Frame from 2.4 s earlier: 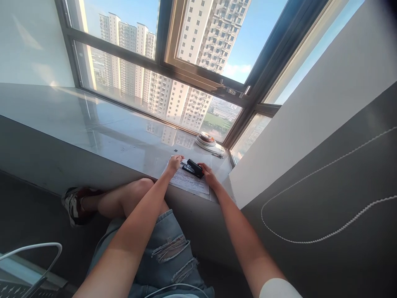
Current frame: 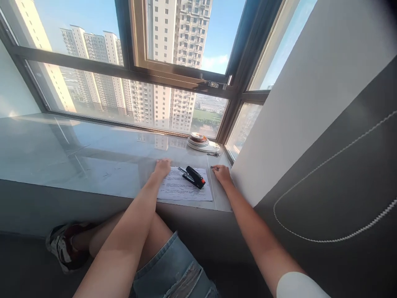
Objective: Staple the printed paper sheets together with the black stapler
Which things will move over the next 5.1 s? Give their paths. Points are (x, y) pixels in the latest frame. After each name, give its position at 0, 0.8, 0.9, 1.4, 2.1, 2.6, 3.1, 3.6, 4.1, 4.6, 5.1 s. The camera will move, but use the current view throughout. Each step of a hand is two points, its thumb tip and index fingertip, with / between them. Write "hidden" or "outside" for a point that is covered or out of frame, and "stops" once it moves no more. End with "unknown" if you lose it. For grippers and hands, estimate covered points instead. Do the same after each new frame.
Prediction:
black stapler: (194, 177) (193, 176) (193, 176) (194, 177) (193, 178) (193, 177) (194, 178) (205, 171) (213, 171) (212, 176) (211, 176)
left hand: (168, 164)/(173, 160) (170, 168)/(172, 171) (172, 169)/(172, 173) (180, 171)/(181, 173) (182, 175)/(183, 174) (181, 176)/(182, 175) (188, 185)/(186, 171) (172, 176)/(164, 171) (169, 171)/(169, 170) stops
right hand: (213, 169)/(212, 167) (196, 186)/(194, 170) (196, 186)/(194, 171) (197, 186)/(195, 173) (198, 186)/(195, 174) (197, 186)/(195, 174) (197, 185)/(195, 173) (208, 175)/(206, 168) (217, 176)/(216, 167) (219, 175)/(213, 172) (209, 171)/(210, 177)

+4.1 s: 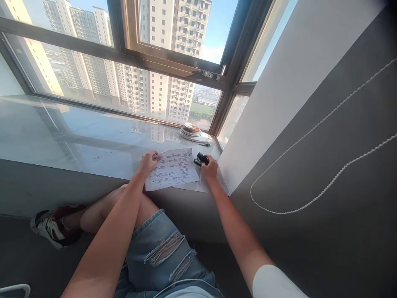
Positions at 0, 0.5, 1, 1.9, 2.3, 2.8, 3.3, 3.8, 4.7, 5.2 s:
black stapler: (202, 160) (200, 164) (199, 163) (199, 164) (198, 164) (199, 165) (201, 161) (189, 159) (202, 166) (190, 164)
left hand: (159, 157)/(160, 157) (161, 157)/(162, 156) (161, 158)/(162, 157) (162, 159)/(163, 158) (161, 158)/(162, 158) (161, 158)/(163, 158) (161, 161)/(163, 159) (163, 161)/(166, 160) (155, 151)/(158, 156) (148, 149)/(153, 155)
right hand: (205, 163)/(204, 156) (206, 162)/(201, 160) (197, 158)/(198, 164) (195, 160)/(198, 165) (195, 161)/(196, 165) (193, 163)/(194, 165) (196, 162)/(200, 160) (186, 157)/(191, 158) (203, 155)/(202, 151) (190, 157)/(189, 154)

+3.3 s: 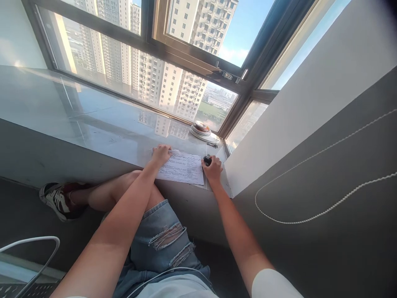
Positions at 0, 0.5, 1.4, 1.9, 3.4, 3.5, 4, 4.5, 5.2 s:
black stapler: (208, 161) (197, 157) (208, 166) (197, 162) (194, 160) (192, 160) (191, 162) (191, 162) (192, 157)
printed paper sheets: (180, 167) (181, 170) (189, 167) stops
left hand: (171, 154)/(172, 152) (172, 154)/(175, 154) (168, 143)/(170, 148) (162, 140)/(165, 146) (176, 160)/(179, 159) (176, 160)/(179, 160) (177, 151)/(180, 149) (173, 148)/(177, 149) (174, 150)/(176, 150)
right hand: (203, 160)/(208, 159) (196, 154)/(200, 155) (211, 155)/(211, 151) (197, 155)/(196, 152) (192, 162)/(193, 159) (190, 162)/(191, 159) (203, 158)/(198, 159) (191, 164)/(192, 161) (195, 161)/(193, 155)

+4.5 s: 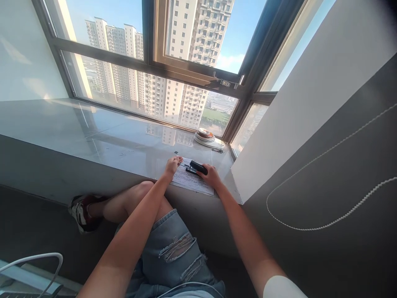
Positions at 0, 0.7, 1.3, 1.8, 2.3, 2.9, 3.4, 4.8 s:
left hand: (179, 157)/(183, 158) (180, 159)/(181, 159) (195, 171)/(192, 166) (187, 154)/(186, 156) (177, 156)/(177, 156) (172, 153)/(176, 150) (175, 153)/(178, 156) (187, 171)/(187, 170)
right hand: (197, 171)/(198, 168) (201, 168)/(198, 162) (193, 176)/(190, 167) (208, 163)/(205, 159) (212, 162)/(212, 163) (212, 160)/(210, 162) (199, 175)/(197, 166) (200, 174)/(200, 168)

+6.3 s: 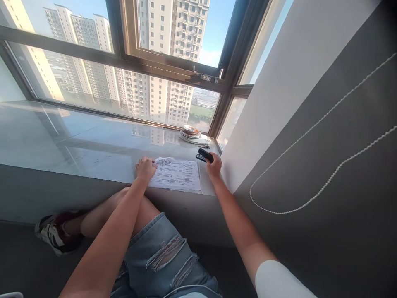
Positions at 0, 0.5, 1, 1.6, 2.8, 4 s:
black stapler: (205, 156) (200, 159) (199, 162) (196, 163) (196, 166) (180, 169)
printed paper sheets: (175, 174) (169, 168) (169, 169) (169, 170) (170, 172) (174, 177)
left hand: (155, 165)/(155, 163) (147, 159)/(148, 155) (148, 160)/(148, 156) (148, 161)/(149, 156) (149, 162)/(149, 157) (160, 159)/(163, 161)
right hand: (207, 158)/(208, 153) (202, 162)/(202, 155) (200, 162)/(196, 159) (195, 162)/(191, 159) (190, 165)/(188, 164) (188, 160)/(184, 166)

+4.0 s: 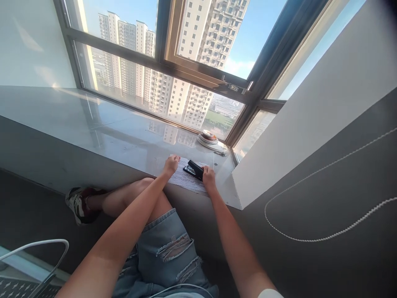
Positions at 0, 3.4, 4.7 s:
printed paper sheets: (187, 177) outside outside
right hand: (206, 163)/(200, 168) outside (66, 288)/(72, 293)

